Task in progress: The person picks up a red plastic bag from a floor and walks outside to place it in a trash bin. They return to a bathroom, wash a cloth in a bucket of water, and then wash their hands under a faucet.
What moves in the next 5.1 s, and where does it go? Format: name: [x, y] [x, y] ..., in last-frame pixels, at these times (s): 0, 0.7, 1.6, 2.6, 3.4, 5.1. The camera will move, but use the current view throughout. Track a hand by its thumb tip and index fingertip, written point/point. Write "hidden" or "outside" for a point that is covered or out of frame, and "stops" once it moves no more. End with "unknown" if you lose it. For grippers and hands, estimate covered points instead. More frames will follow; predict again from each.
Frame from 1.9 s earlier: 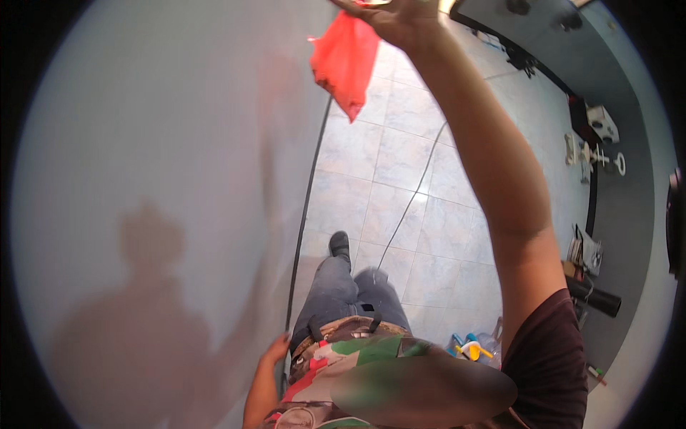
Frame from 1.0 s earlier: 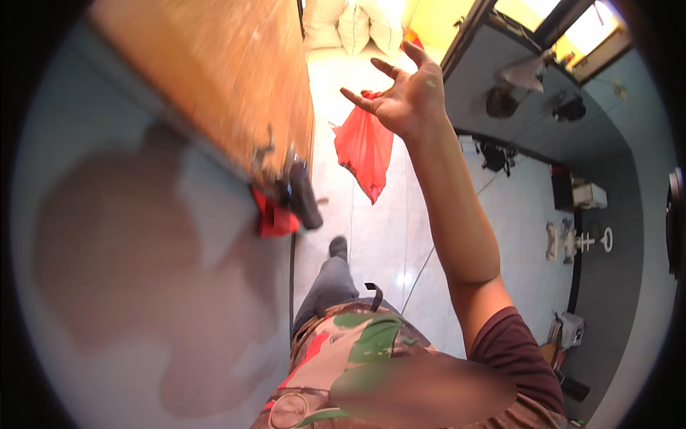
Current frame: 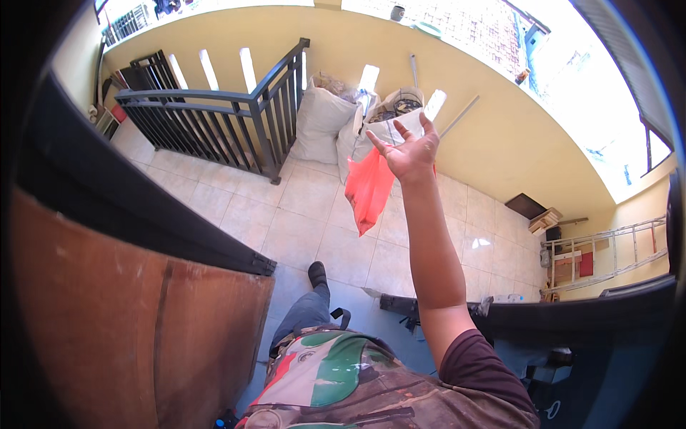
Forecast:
red plastic bag: [369, 188] [374, 77] [366, 96] [370, 105] hidden hidden
left hand: [277, 368]/[277, 373] [337, 126]/[332, 129] [346, 126]/[342, 130] [315, 156]/[311, 156] [391, 296]/[393, 291] unknown
right hand: [421, 116]/[395, 124] [408, 44]/[393, 50] [381, 78]/[374, 79] [376, 207]/[380, 220] [259, 334]/[257, 327] outside

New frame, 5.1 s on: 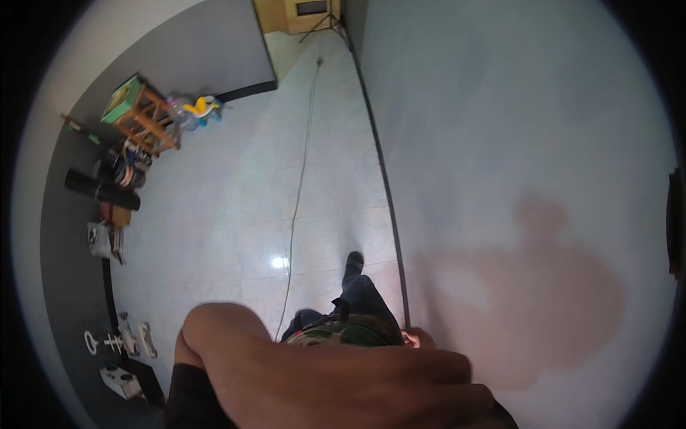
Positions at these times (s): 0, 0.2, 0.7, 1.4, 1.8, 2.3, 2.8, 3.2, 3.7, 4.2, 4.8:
left hand: outside/[479, 428] [390, 105]/[402, 57] [309, 16]/[311, 9] [255, 95]/[253, 105] [248, 44]/[252, 47] [261, 44]/[266, 43] [243, 39]/[248, 37] [190, 44]/[196, 43] [174, 44]/[176, 45] [166, 79]/[164, 82] [173, 87]/[167, 87]
right hand: [401, 326]/[402, 328] [404, 213]/[407, 218] [379, 112]/[382, 118] outside outside [278, 8]/[281, 9] [224, 23]/[227, 24] [203, 28]/[205, 28] [181, 56]/[183, 55] [180, 76]/[176, 77] [171, 77]/[169, 78]

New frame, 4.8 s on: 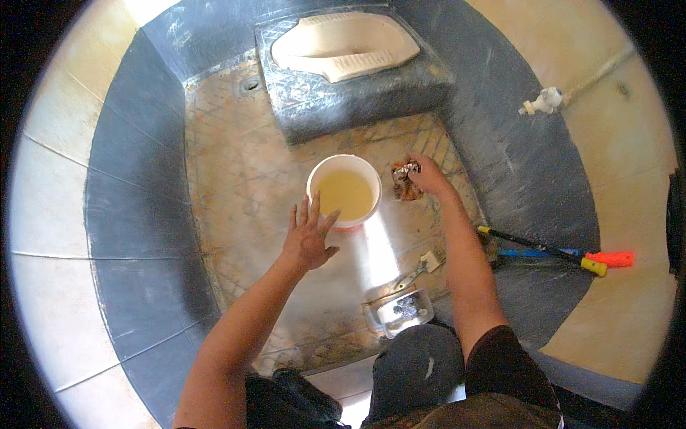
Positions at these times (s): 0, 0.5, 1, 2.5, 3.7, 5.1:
orange cloth: [406, 180] [361, 188] [357, 200] [354, 195] [352, 196] [329, 187]
left hand: [336, 249]/[336, 210] [348, 254]/[342, 212] [350, 253]/[346, 208] [349, 252]/[347, 206] [348, 254]/[344, 206] [336, 255]/[329, 206]
right hand: [410, 172]/[406, 160] [355, 183]/[344, 177] [347, 198]/[349, 192] [358, 207]/[359, 197] [348, 205]/[346, 193] [336, 201]/[338, 189]

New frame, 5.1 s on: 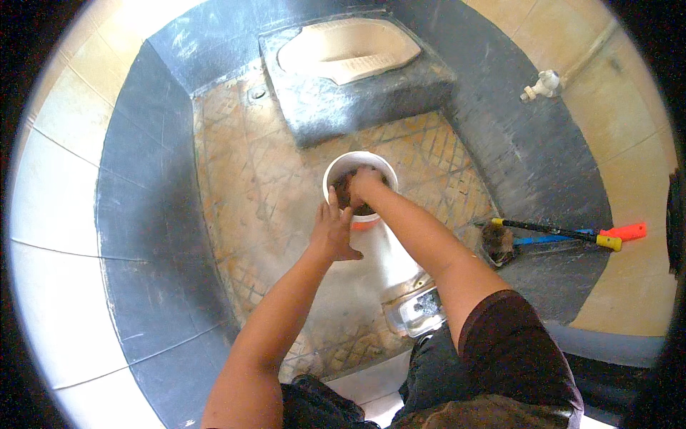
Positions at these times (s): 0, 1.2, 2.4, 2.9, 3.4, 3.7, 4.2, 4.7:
orange cloth: [347, 188] [297, 140] [258, 176] [256, 157] [276, 155] [282, 174] [262, 177] [262, 180]
left hand: [358, 254]/[350, 205] [273, 136]/[302, 124] [258, 160]/[266, 174] [249, 152]/[248, 142] [239, 146]/[241, 141] [255, 146]/[251, 133] [229, 128]/[226, 106] [213, 167]/[193, 147]
right hand: [355, 202]/[356, 190] [288, 100]/[294, 100] [262, 183]/[272, 192] [278, 153]/[278, 142] [295, 132]/[290, 130] [297, 142]/[295, 142] [289, 153]/[286, 151] [301, 117]/[285, 119]

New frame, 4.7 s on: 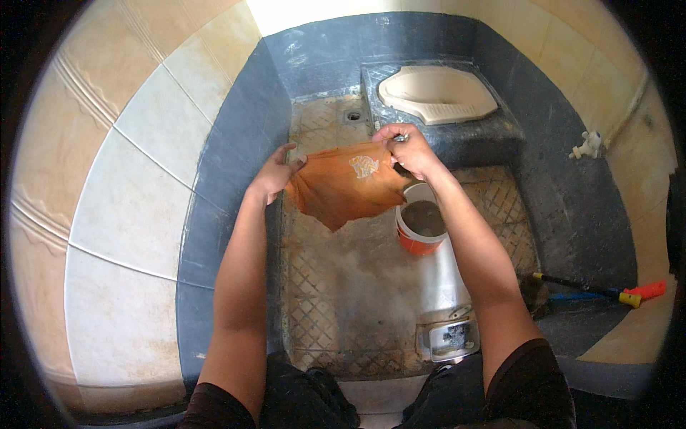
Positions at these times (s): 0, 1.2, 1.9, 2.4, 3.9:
orange cloth: [345, 183] [370, 194] [371, 192] [356, 164] [332, 175]
left hand: [307, 162]/[291, 142] [352, 129]/[359, 146] [343, 139]/[358, 147] [302, 128]/[324, 131] [350, 191]/[340, 189]
right hand: [387, 143]/[375, 140] [368, 128]/[363, 145] [371, 142]/[372, 161] [410, 118]/[392, 123] [364, 185]/[338, 154]

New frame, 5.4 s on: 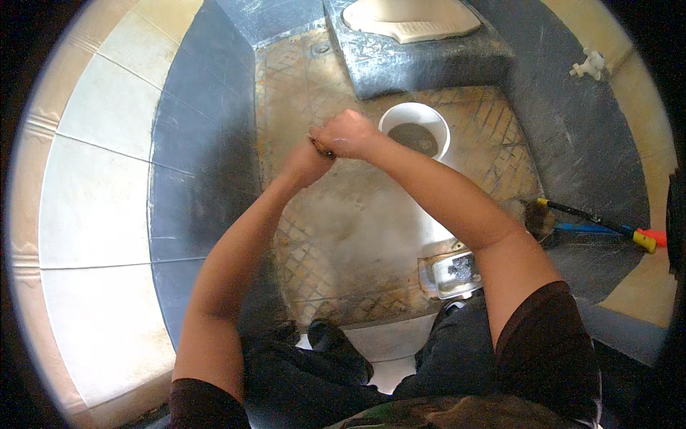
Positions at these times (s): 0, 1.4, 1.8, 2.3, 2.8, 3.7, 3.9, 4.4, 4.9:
orange cloth: [324, 148] [440, 78] [546, 100] [516, 118] [524, 103] [508, 117] [523, 109] [503, 81] [390, 116]
left hand: [328, 156]/[322, 155] [456, 81]/[448, 85] [556, 86]/[554, 99] [525, 85]/[512, 99] [525, 99]/[513, 93] [515, 82]/[505, 90] [538, 94]/[524, 101] [521, 77]/[514, 84] [392, 125]/[385, 120]
right hand: [322, 148]/[318, 137] [569, 19]/[585, 40] [597, 76]/[586, 62] [529, 83]/[519, 89] [535, 95]/[524, 91] [522, 89]/[512, 91] [534, 97]/[527, 102] [522, 77]/[504, 66] [393, 110]/[380, 87]

